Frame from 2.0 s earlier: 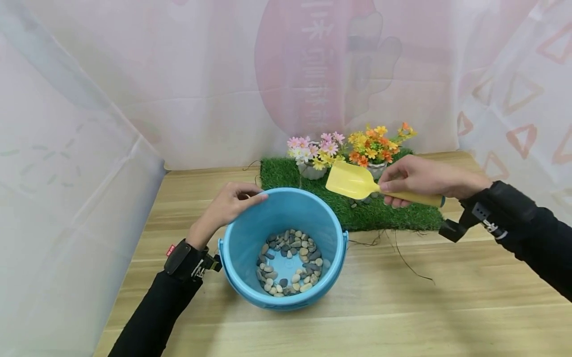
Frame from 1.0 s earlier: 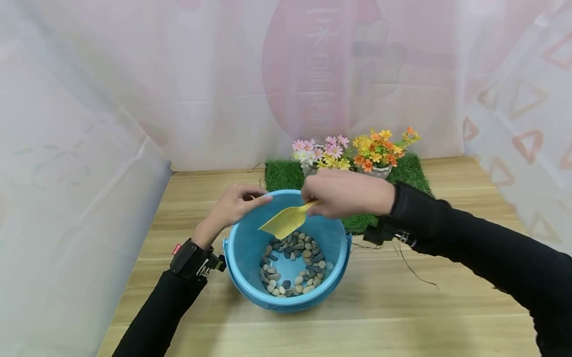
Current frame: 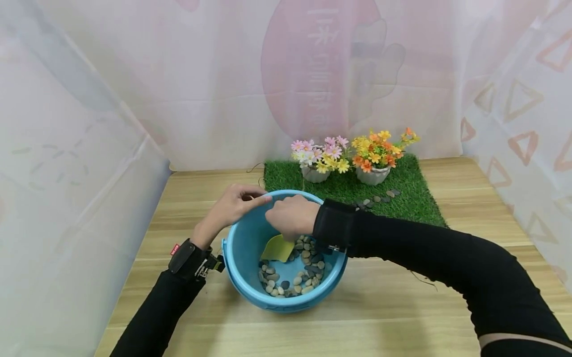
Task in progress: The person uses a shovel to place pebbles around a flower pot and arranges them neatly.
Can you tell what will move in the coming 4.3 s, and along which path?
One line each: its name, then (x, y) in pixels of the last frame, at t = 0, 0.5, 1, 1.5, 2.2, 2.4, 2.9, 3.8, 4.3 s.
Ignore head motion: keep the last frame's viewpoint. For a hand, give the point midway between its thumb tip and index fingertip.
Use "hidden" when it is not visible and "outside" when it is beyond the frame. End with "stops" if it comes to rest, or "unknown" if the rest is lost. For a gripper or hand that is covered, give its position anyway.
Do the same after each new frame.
yellow toy shovel with blue handle tip: (289, 238) (295, 242) (299, 251) (295, 253) (293, 246) (294, 246) (295, 244) (306, 240) hidden
small bunch of cream pebbles: hidden hidden (288, 288) (282, 293) (268, 288) (267, 287) (265, 285) (270, 278) hidden
right hand: (271, 228) (281, 232) (291, 245) (291, 250) (290, 243) (290, 241) (293, 240) (307, 235) unknown

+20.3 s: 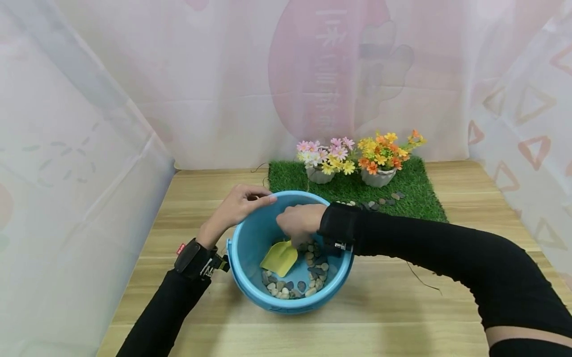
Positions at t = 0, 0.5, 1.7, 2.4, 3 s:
yellow toy shovel with blue handle tip: (295, 243) (297, 252) (304, 249) (307, 245) hidden
brown pebble: hidden (288, 283) (275, 282) (272, 277) hidden
right hand: (283, 238) (292, 253) (304, 247) (307, 245) unknown

